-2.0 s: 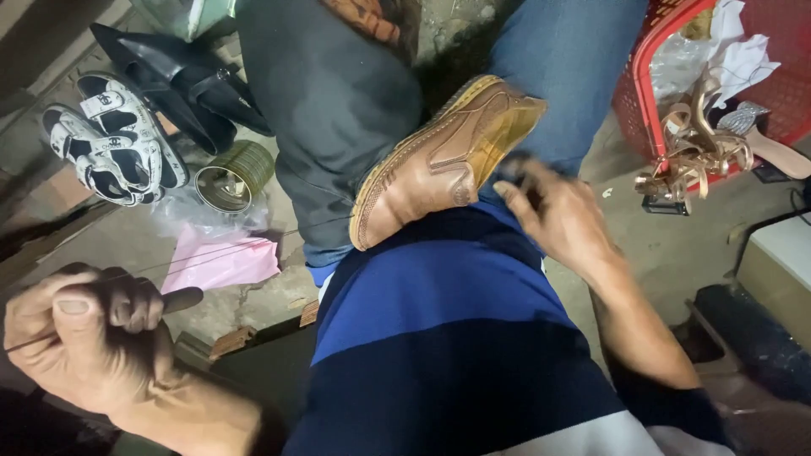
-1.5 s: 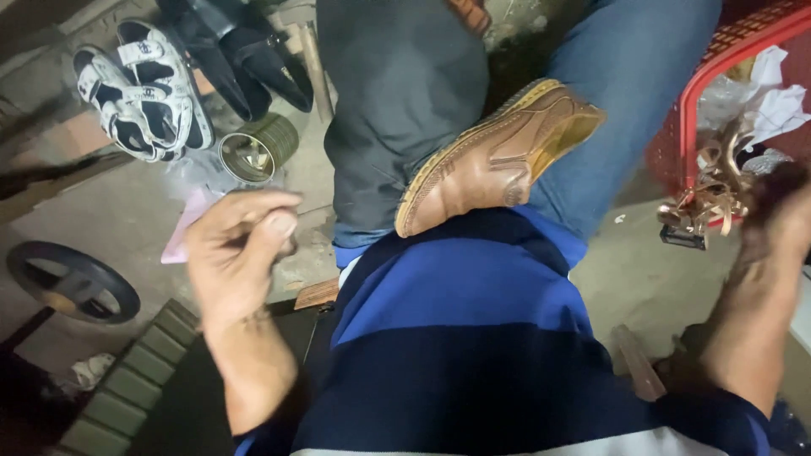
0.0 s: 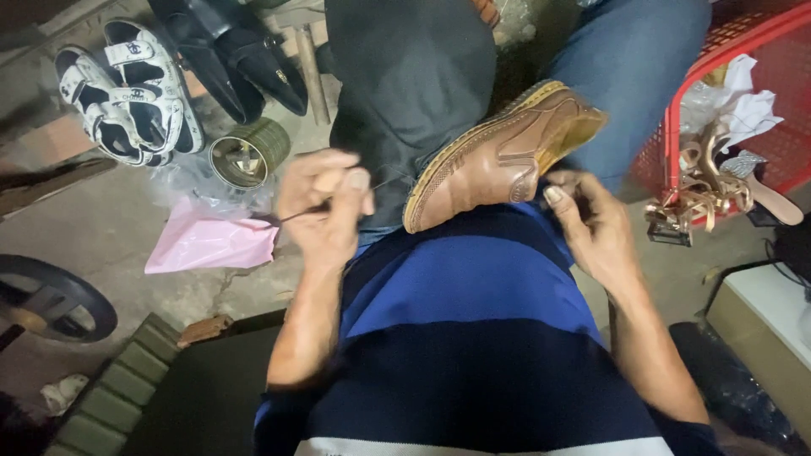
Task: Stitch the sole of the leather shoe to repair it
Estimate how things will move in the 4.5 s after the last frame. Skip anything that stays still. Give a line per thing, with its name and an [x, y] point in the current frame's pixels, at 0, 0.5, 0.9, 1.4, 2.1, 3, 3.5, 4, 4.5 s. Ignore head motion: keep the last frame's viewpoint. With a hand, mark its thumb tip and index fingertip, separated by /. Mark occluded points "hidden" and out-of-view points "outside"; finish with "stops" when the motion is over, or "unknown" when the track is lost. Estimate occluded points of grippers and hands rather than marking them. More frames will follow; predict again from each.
wooden-handled stitching awl: [317, 208] [294, 239] [361, 228] [369, 221] [56, 259] [72, 237] [194, 202] [367, 226] [369, 234]
dark stitching thread: [387, 184] [372, 206] [597, 148] [588, 154] [286, 207] [358, 197] [360, 192] hidden hidden
left hand: [356, 172]/[349, 159] [341, 227]/[346, 220] [386, 191]/[389, 176] [397, 200]/[403, 164] [18, 229]/[23, 244] [88, 215]/[79, 212] [214, 188]/[194, 173] [376, 224]/[391, 202] [392, 219]/[406, 212]
right hand: [548, 191]/[556, 190] [548, 183]/[563, 199] [628, 141]/[657, 175] [601, 164]/[608, 157] [537, 192]/[555, 188] [557, 191]/[575, 206] [664, 175]/[665, 213] [540, 185]/[547, 184] [536, 159]/[557, 182]

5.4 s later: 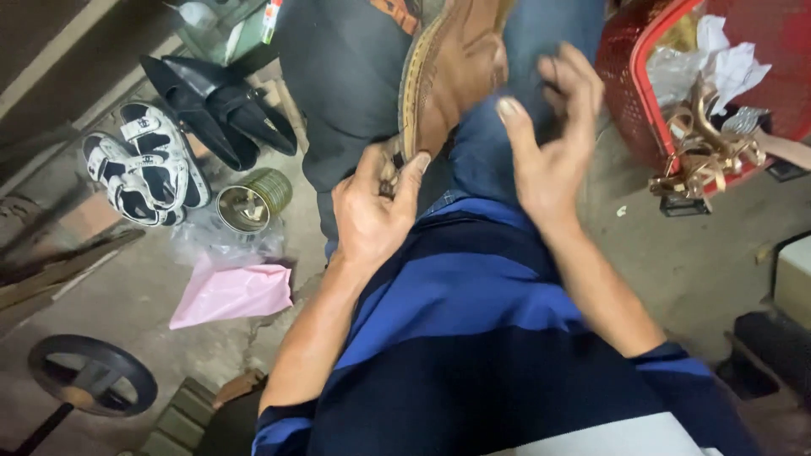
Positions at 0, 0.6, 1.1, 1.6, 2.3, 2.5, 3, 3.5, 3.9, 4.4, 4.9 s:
brown leather shoe: [450, 63] [461, 67] [475, 50] [456, 48] [449, 40] [448, 40] [450, 46] [450, 50] [450, 52] [450, 53] [452, 46]
wooden-handled stitching awl: [388, 180] [411, 176] [406, 179] [390, 179] [399, 152] [399, 156] [405, 152] [405, 147] [406, 146] [409, 137] [417, 132]
left hand: [422, 162]/[404, 154] [453, 157]/[423, 174] [441, 161]/[438, 129] [404, 190]/[390, 142] [407, 165]/[401, 134] [404, 169]/[404, 141] [408, 167]/[409, 136] [400, 165]/[406, 131] [400, 165]/[407, 130] [403, 159]/[415, 119] [413, 145]/[428, 96]
right hand: [504, 105]/[536, 74] [458, 154]/[467, 136] [466, 144]/[490, 130] [453, 126]/[478, 99] [436, 99]/[454, 89] [434, 102]/[459, 91] [430, 104]/[465, 109] [425, 102]/[450, 112] [426, 101]/[451, 109] [429, 100]/[450, 113] [440, 97]/[454, 105]

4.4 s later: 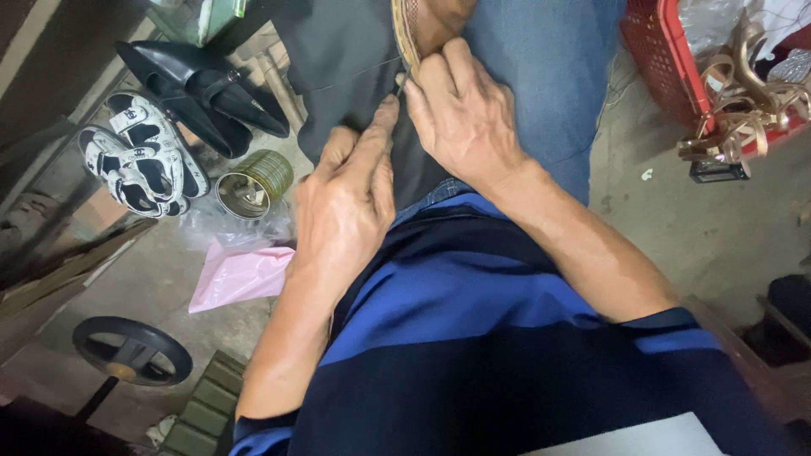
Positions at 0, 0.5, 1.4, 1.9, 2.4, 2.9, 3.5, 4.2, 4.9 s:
brown leather shoe: [432, 15] [438, 3] [437, 4] [440, 9] [442, 46] [421, 83] [436, 171] [430, 141] [432, 140]
wooden-handled stitching awl: [385, 124] [398, 115] [406, 99] [399, 101] [343, 207] [289, 221] [321, 227] [303, 207] [313, 205]
left hand: [381, 149]/[390, 103] [395, 129]/[407, 72] [406, 109]/[419, 52] [410, 89]/[429, 48] [362, 200]/[389, 184] [309, 220]/[335, 185] [343, 227]/[339, 230] [334, 214]/[302, 236] [338, 202]/[309, 226]
right hand: [407, 77]/[433, 90] [421, 71]/[438, 81] [423, 73]/[439, 70] [426, 72]/[441, 69] [392, 163]/[427, 164] [452, 109]/[478, 94] [425, 204]/[434, 206] [387, 180]/[391, 178] [337, 191]/[368, 171]

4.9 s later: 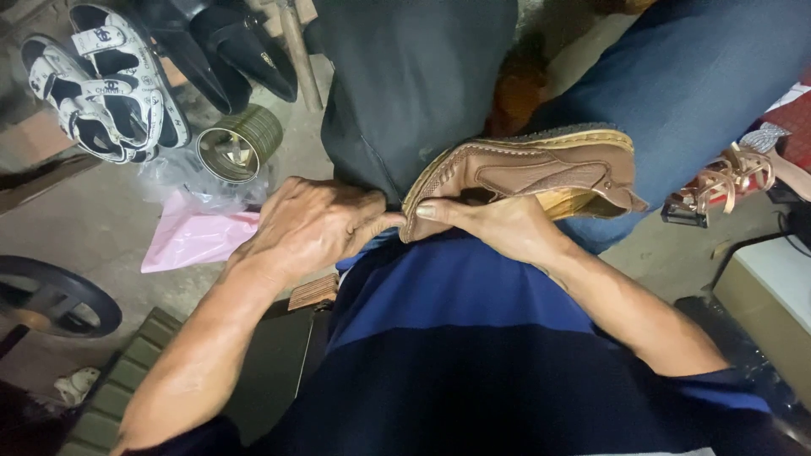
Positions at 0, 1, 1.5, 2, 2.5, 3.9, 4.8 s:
brown leather shoe: [517, 177] [515, 178] [532, 176] [532, 189] [521, 184] stops
wooden-handled stitching awl: [367, 213] [348, 250] [365, 243] [368, 249] [344, 247] stops
dark stitching thread: [375, 157] [375, 157] [375, 157] [375, 157] [597, 228] [660, 183] [566, 211]
left hand: [399, 217]/[356, 232] [330, 277]/[377, 230] [370, 265]/[391, 245] [380, 248]/[376, 266] [365, 245]/[389, 225] [372, 257]/[391, 229] [366, 251]/[384, 231]
right hand: [402, 206]/[420, 181] [443, 210]/[436, 207] [453, 221]/[436, 211] [460, 236]/[436, 228] [645, 247]/[631, 237] [799, 209]/[805, 198] [611, 234]/[593, 228]

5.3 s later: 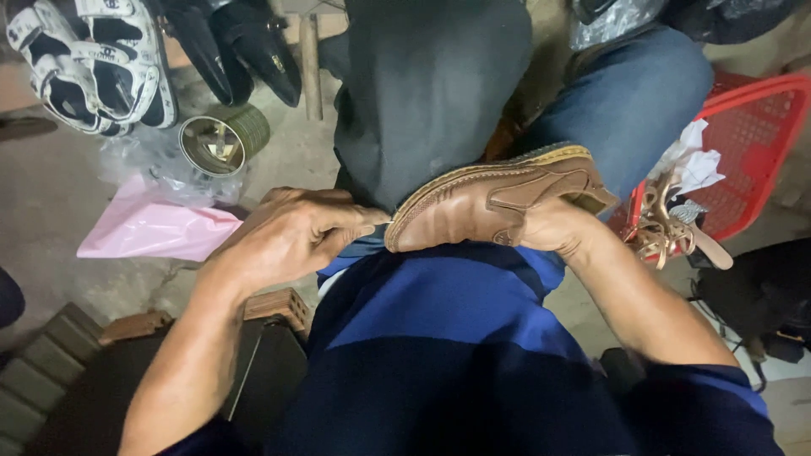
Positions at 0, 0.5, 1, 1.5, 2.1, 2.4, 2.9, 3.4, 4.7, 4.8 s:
brown leather shoe: [494, 200] [499, 202] [504, 205] [506, 198] [499, 190] [496, 193] [501, 194] [500, 191] [520, 195] [520, 194]
wooden-handled stitching awl: [345, 227] [358, 231] [370, 243] [370, 220] [347, 213] [340, 222] [347, 225] [365, 210] [329, 234] [329, 221]
left hand: [359, 236]/[383, 224] [368, 245]/[397, 226] [380, 241]/[398, 238] [403, 224]/[380, 234] [390, 224]/[345, 226] [357, 227]/[332, 225] [377, 237]/[375, 239] [399, 223]/[359, 229] [328, 246]/[322, 244] [332, 244]/[339, 221]
right hand: [476, 213]/[461, 184] [473, 212]/[468, 198] [484, 214]/[486, 220] [505, 226]/[515, 239] [499, 218]/[489, 205] [520, 221]/[503, 211] [515, 216]/[509, 224] [506, 209]/[498, 203] [389, 259]/[408, 216] [390, 257]/[410, 214]

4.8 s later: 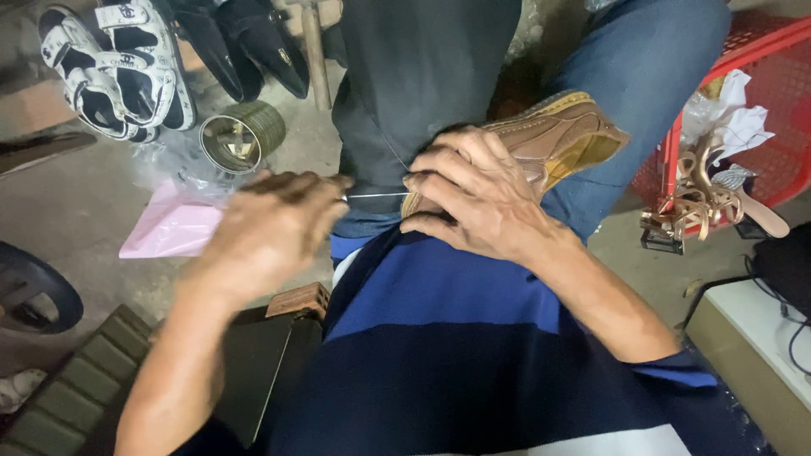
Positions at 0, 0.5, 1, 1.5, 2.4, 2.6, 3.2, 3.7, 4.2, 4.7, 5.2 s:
brown leather shoe: [527, 149] [525, 148] [527, 146] [530, 148] [498, 174] stops
wooden-handled stitching awl: [337, 198] [365, 197] [347, 190] [273, 191] [371, 208] [411, 188] [450, 236] [276, 177] [423, 160] [477, 138] [539, 168]
left hand: [340, 220]/[348, 198] [401, 205]/[374, 199] [383, 190]/[334, 202] [342, 207]/[280, 205] [413, 207]/[410, 228] [431, 216]/[422, 176] [422, 228]/[474, 234] [269, 191]/[296, 165] [412, 169]/[431, 168] [466, 137]/[485, 146] [524, 168]/[536, 181]
right hand: [398, 228]/[414, 182] [396, 226]/[413, 182] [398, 223]/[415, 178] [404, 216]/[404, 170] [385, 209]/[369, 190] [454, 146]/[448, 151] [466, 225]/[461, 208] [515, 145]/[516, 88] [665, 275]/[643, 251] [773, 448]/[810, 405] [765, 420]/[795, 430]

